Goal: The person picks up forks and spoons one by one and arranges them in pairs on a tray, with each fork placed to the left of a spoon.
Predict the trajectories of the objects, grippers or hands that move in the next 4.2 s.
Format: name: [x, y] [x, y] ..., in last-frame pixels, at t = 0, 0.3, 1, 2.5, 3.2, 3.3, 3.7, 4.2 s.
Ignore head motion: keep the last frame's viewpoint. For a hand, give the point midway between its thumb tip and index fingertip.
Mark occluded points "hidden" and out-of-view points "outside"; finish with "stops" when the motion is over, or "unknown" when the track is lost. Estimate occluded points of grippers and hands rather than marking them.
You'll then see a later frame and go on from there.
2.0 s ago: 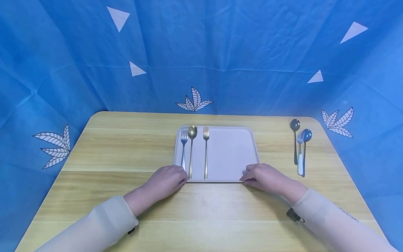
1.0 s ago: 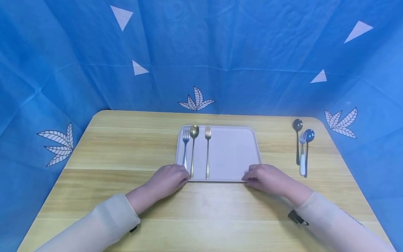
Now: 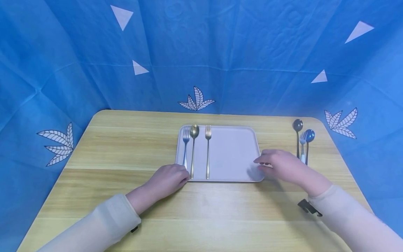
right hand: [256, 167] [265, 157] [285, 143] [296, 140] stops

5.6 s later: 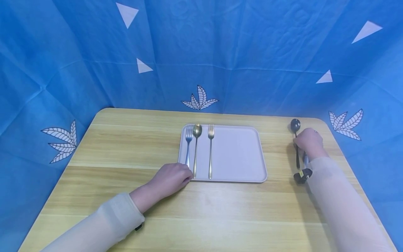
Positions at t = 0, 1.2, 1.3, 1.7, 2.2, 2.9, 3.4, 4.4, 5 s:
black spoon: [297, 143] [276, 139] [274, 139] [262, 141] [251, 143] [234, 147] [226, 149] [222, 150] [220, 150]
right hand: [296, 143] [275, 138] [273, 138] [262, 139] [248, 141] [234, 144] [227, 147] [221, 149] [219, 148]

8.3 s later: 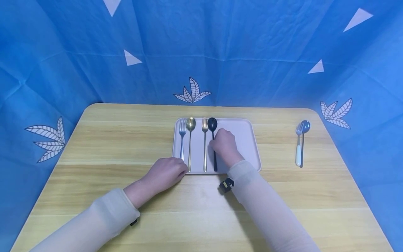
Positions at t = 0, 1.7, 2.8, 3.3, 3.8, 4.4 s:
right hand: [212, 144] [246, 138] [285, 130] [298, 137] [299, 142] [297, 142]

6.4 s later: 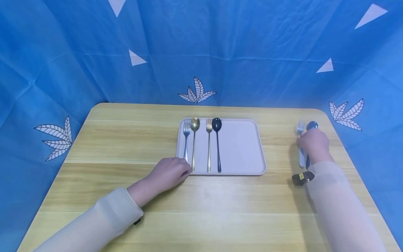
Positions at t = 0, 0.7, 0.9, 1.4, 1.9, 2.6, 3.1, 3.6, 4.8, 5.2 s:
white-handled fork: [301, 143] [297, 141] [295, 140] [286, 138] [277, 138] [264, 138] [256, 141] [249, 144] [240, 145] [240, 146]
right hand: [299, 142] [296, 137] [293, 136] [283, 133] [274, 137] [263, 138] [254, 140] [246, 141] [237, 145] [236, 146]

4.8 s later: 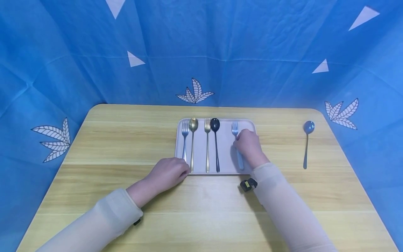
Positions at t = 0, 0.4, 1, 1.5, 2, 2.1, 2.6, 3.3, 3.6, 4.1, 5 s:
right hand: [235, 145] [235, 146] [236, 146] [236, 146] [236, 146] [235, 146] [236, 146] [236, 145] [237, 145] [240, 144] [253, 141]

